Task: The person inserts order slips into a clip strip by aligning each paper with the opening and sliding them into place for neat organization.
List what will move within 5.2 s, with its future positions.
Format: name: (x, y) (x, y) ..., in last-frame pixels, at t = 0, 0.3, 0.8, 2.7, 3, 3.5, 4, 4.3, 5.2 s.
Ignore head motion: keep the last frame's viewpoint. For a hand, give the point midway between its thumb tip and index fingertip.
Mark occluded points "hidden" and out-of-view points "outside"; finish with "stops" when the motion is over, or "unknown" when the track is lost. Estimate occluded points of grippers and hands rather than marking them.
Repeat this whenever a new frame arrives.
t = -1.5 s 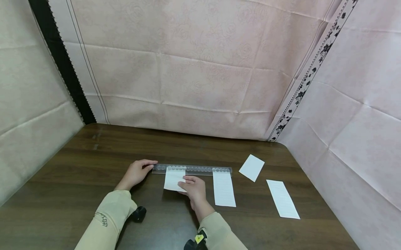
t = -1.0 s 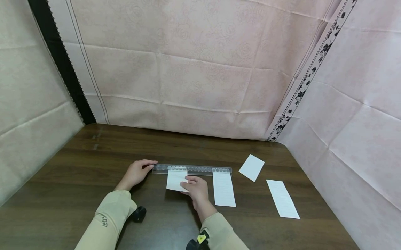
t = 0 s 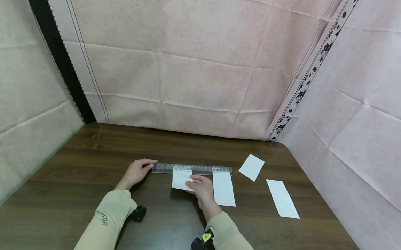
white paper order slip: (182, 179) (184, 179) (186, 179) (195, 179) (197, 179) (199, 180) (201, 179) stops
right hand: (185, 181) (187, 181) (190, 181) (199, 181) (200, 181) (203, 182) stops

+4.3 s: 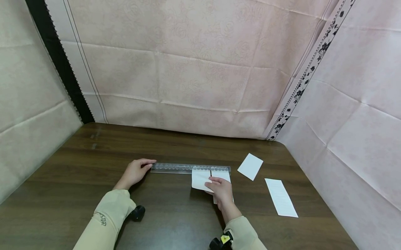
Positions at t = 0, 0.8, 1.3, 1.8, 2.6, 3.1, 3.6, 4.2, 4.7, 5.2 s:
right hand: (204, 182) (205, 182) (206, 182) (210, 179) (219, 179) (226, 179) (234, 179) (242, 178) (246, 176) (252, 174)

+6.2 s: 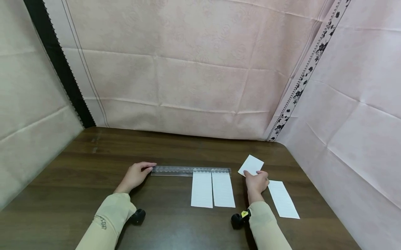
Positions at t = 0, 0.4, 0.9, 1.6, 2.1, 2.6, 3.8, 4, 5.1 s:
white paper order slip: (251, 167) (251, 167) (250, 166) (251, 166) (247, 168) (246, 171) (249, 171) (249, 170) (238, 169)
right hand: (250, 172) (247, 172) (247, 174) (250, 172) (246, 175) (245, 175) (244, 170) (244, 170) (236, 169)

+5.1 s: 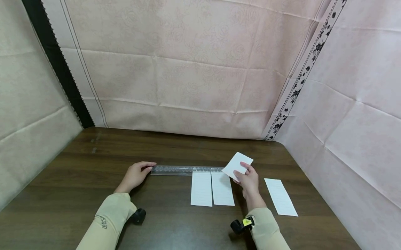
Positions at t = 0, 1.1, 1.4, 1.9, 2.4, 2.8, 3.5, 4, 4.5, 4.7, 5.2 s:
white paper order slip: (237, 167) (230, 168) (227, 168) (223, 168) (221, 167) (218, 167) (214, 168) (211, 167) (208, 167) (207, 167) (202, 168)
right hand: (235, 168) (228, 169) (226, 168) (222, 168) (221, 167) (218, 167) (214, 168) (211, 167) (208, 168) (207, 168) (202, 168)

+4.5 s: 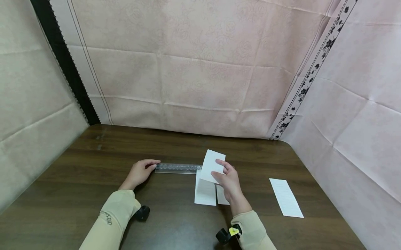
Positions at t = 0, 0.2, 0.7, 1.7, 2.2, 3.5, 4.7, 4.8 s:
white paper order slip: (212, 167) (211, 167) (206, 168) (200, 169) (198, 169) (191, 171) (184, 172) (182, 172)
right hand: (212, 167) (211, 167) (206, 168) (200, 168) (198, 169) (191, 170) (183, 171) (182, 171)

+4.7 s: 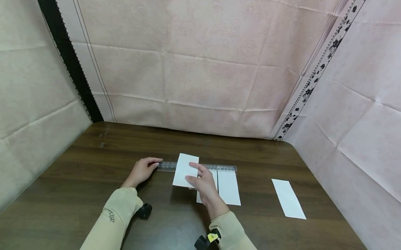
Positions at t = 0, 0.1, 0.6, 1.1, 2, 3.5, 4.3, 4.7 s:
white paper order slip: (186, 171) (185, 171) (181, 172) (177, 174) (170, 178) (161, 184) (160, 180) (162, 179)
right hand: (186, 170) (185, 170) (181, 172) (177, 174) (169, 178) (160, 184) (159, 181) (160, 181)

